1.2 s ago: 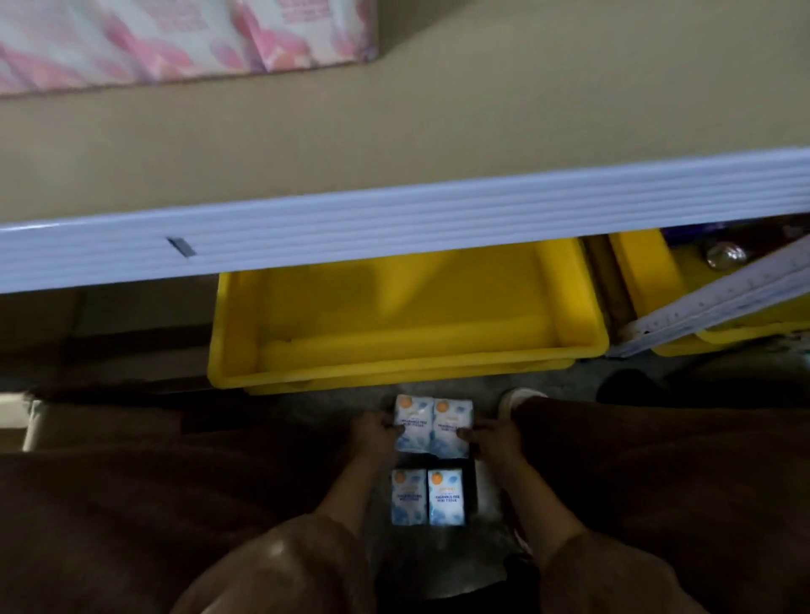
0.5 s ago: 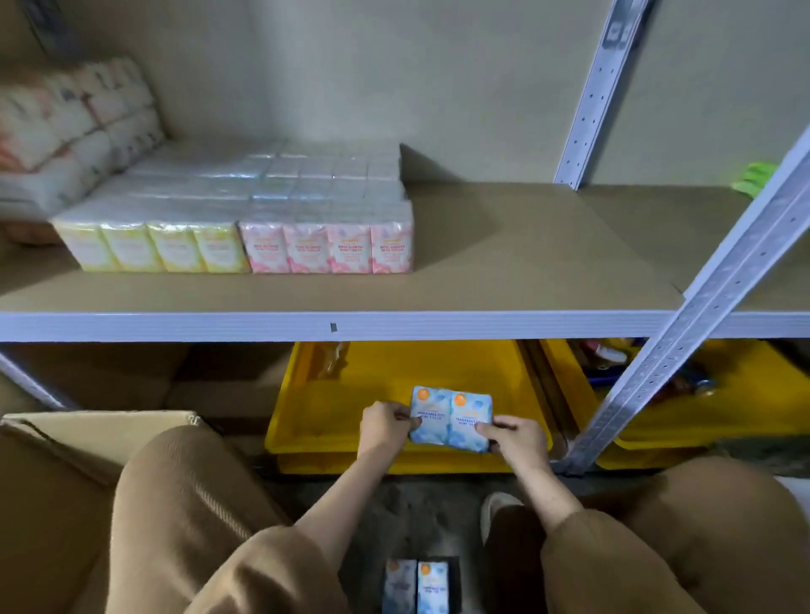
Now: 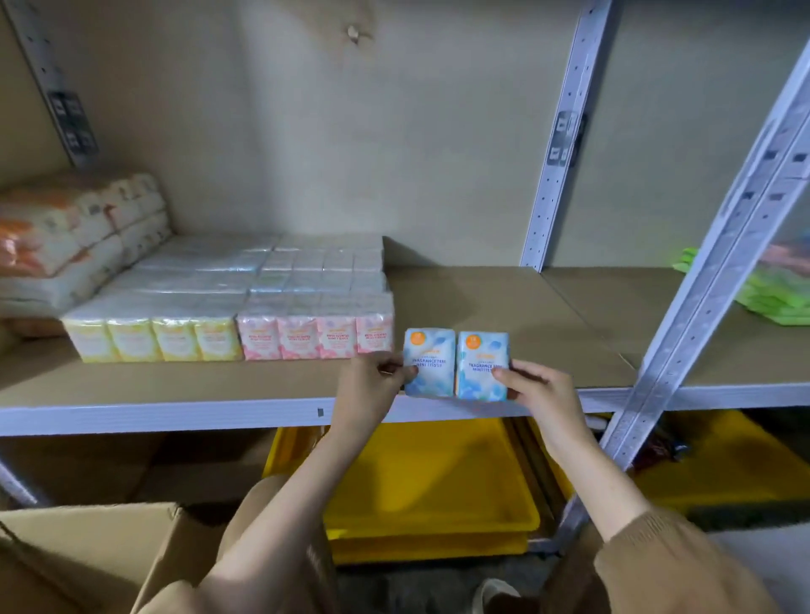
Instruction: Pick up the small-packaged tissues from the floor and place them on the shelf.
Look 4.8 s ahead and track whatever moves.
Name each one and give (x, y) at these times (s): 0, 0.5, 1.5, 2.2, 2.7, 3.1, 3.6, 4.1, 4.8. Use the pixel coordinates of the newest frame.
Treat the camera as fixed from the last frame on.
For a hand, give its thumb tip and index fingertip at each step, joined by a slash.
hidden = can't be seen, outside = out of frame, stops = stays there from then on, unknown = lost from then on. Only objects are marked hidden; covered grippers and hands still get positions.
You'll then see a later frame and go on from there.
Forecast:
small blue tissue pack: (429, 362) (430, 342) (427, 331) stops
small blue tissue pack: (482, 366) (471, 351) (459, 332) stops
small blue tissue pack: outside outside outside outside outside outside outside outside (406, 551)
small blue tissue pack: outside outside outside outside outside outside outside outside (439, 567)
left hand: (409, 368)/(404, 367) (416, 342)/(413, 347) (416, 335)/(422, 332) (424, 341)/(433, 329) (445, 479)/(449, 454) (404, 550)/(405, 544) unknown
right hand: (494, 375)/(494, 363) (475, 345)/(479, 347) (470, 339)/(458, 329) (465, 346)/(458, 331) (457, 453)/(450, 433) (451, 569)/(449, 578) unknown

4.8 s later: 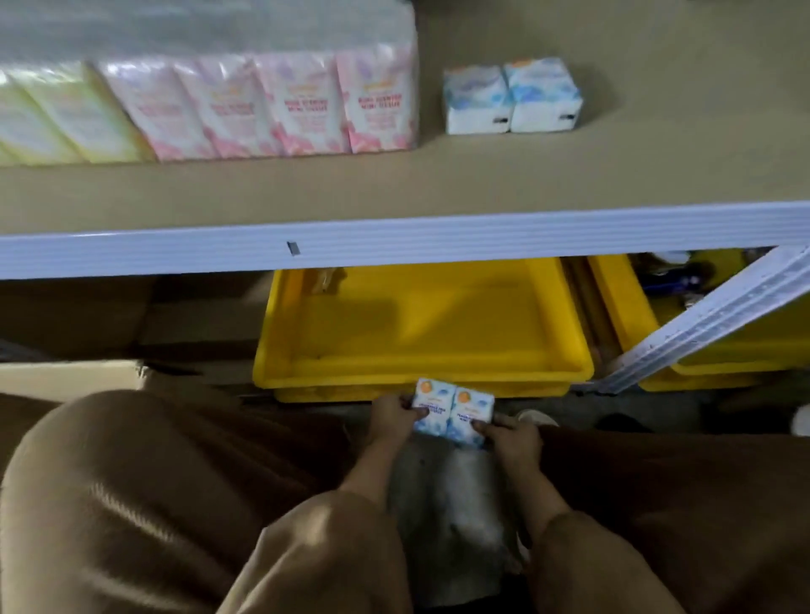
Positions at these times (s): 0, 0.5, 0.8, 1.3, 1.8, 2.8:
small blue tissue pack: (433, 406) (470, 337) (503, 285) (511, 137) (500, 143) (497, 125)
small blue tissue pack: (471, 417) (528, 334) (589, 285) (617, 150) (575, 140) (565, 127)
left hand: (427, 413)/(416, 407) (461, 331)/(435, 318) (485, 281)/(449, 266) (494, 146)/(456, 143) (485, 139)/(460, 148) (500, 163)/(504, 117)
right hand: (473, 435)/(479, 425) (529, 339)/(548, 321) (590, 288)/(611, 259) (621, 158)/(613, 168) (588, 124)/(592, 138) (559, 158)/(546, 127)

